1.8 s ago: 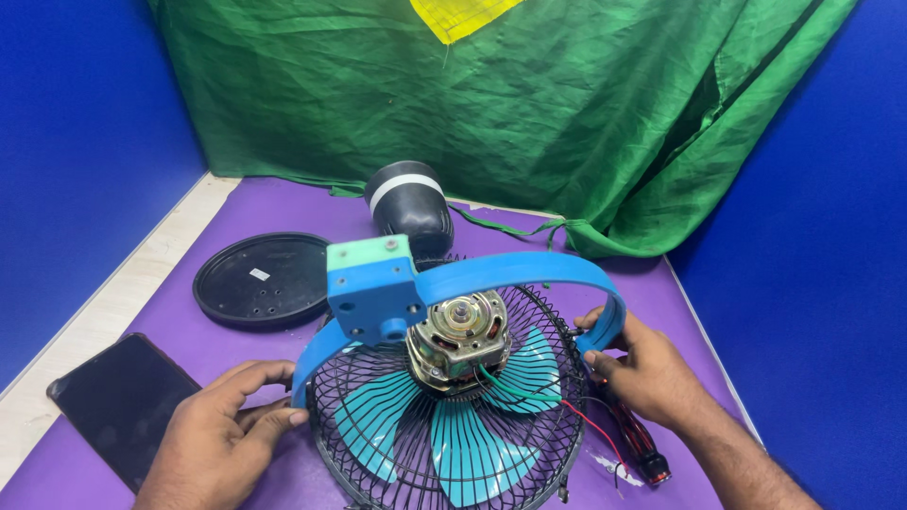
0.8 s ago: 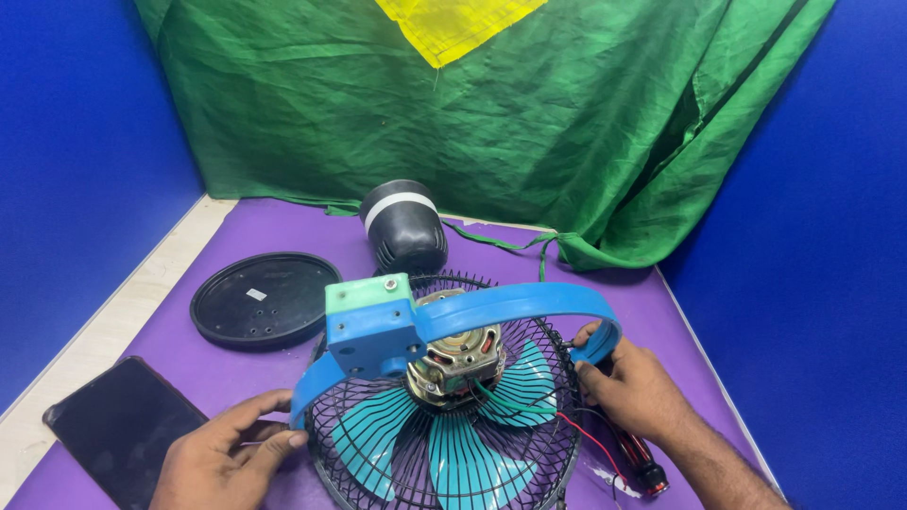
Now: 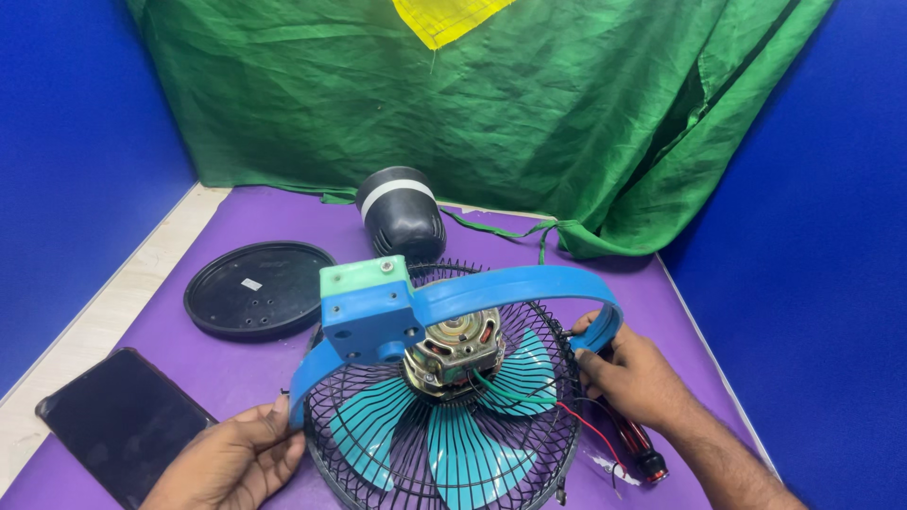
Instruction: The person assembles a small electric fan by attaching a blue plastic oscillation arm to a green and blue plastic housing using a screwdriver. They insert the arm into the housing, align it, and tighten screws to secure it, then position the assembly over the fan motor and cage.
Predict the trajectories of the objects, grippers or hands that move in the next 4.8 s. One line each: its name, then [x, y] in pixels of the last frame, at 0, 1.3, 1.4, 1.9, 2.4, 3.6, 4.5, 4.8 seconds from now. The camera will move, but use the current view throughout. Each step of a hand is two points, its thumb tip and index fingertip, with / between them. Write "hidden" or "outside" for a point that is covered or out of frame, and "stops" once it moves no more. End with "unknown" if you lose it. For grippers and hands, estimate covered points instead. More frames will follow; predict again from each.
blue curved plastic arm with green and blue housing: [371, 310] [370, 287] [367, 294] [372, 293] [361, 283] [363, 273] stops
left hand: [281, 404]/[300, 411] [285, 399]/[301, 441] [286, 399]/[301, 440] [284, 397]/[293, 445] [279, 397]/[292, 443] [281, 394]/[291, 440] [281, 396]/[295, 445] [261, 391]/[293, 422]
right hand: [579, 355]/[575, 335] [575, 344]/[578, 362] [575, 343]/[579, 364] [575, 344]/[583, 374] [581, 356]/[582, 303] [595, 352]/[585, 318] stops

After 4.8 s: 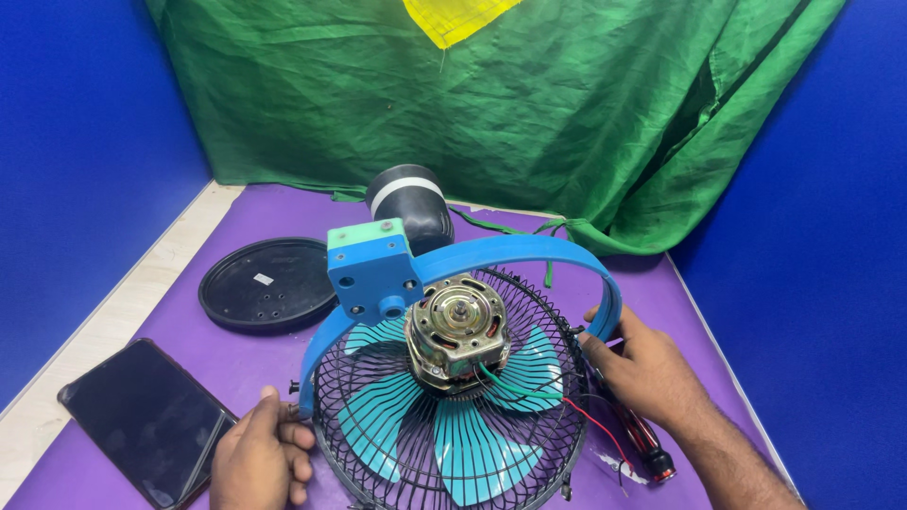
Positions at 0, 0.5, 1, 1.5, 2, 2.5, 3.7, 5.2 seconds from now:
blue curved plastic arm with green and blue housing: [376, 271] [373, 261] [546, 126] [527, 122] [459, 152] [368, 210] [413, 178] [440, 157]
black fan cage with teal blades and motor: [451, 382] [451, 382] [436, 361] [439, 367] [447, 363] [445, 359] [451, 357] [457, 356]
left hand: [272, 387]/[304, 419] [291, 381]/[309, 420] [284, 245]/[270, 311] [285, 225]/[251, 303] [294, 220]/[272, 294] [278, 247]/[276, 269] [295, 232]/[291, 160] [311, 238]/[338, 197]
right hand: [584, 340]/[594, 319] [583, 333]/[583, 334] [563, 368]/[545, 367] [536, 385]/[542, 402] [533, 394]/[530, 398] [526, 393]/[533, 413] [556, 398]/[551, 391] [562, 395]/[556, 396]

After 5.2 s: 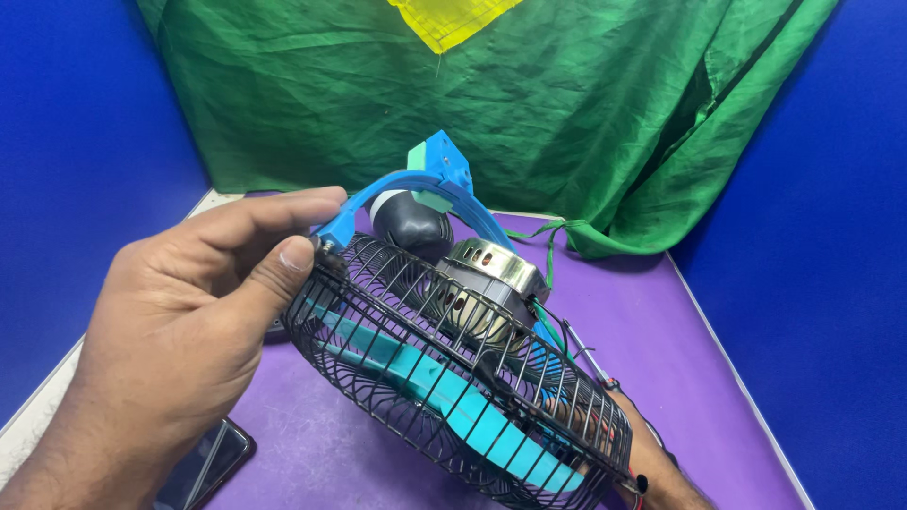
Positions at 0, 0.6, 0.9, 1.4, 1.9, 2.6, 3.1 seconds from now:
blue curved plastic arm with green and blue housing: [439, 170] [416, 191] [416, 207] [421, 204] [456, 228] stops
black fan cage with teal blades and motor: [456, 368] [454, 377] [455, 376] [463, 371] [491, 329] [486, 315] [491, 330]
left hand: [307, 253]/[335, 212] [302, 260]/[332, 222] [296, 269]/[324, 230] [304, 246]/[333, 217] [390, 149]/[411, 158] [404, 139]/[422, 155] [426, 145]/[437, 159]
right hand: [566, 407]/[560, 408] [563, 406]/[558, 410] [548, 405]/[548, 419] [558, 389]/[548, 386] [550, 351]/[546, 350] [635, 365]/[620, 360] [802, 327]/[779, 312]

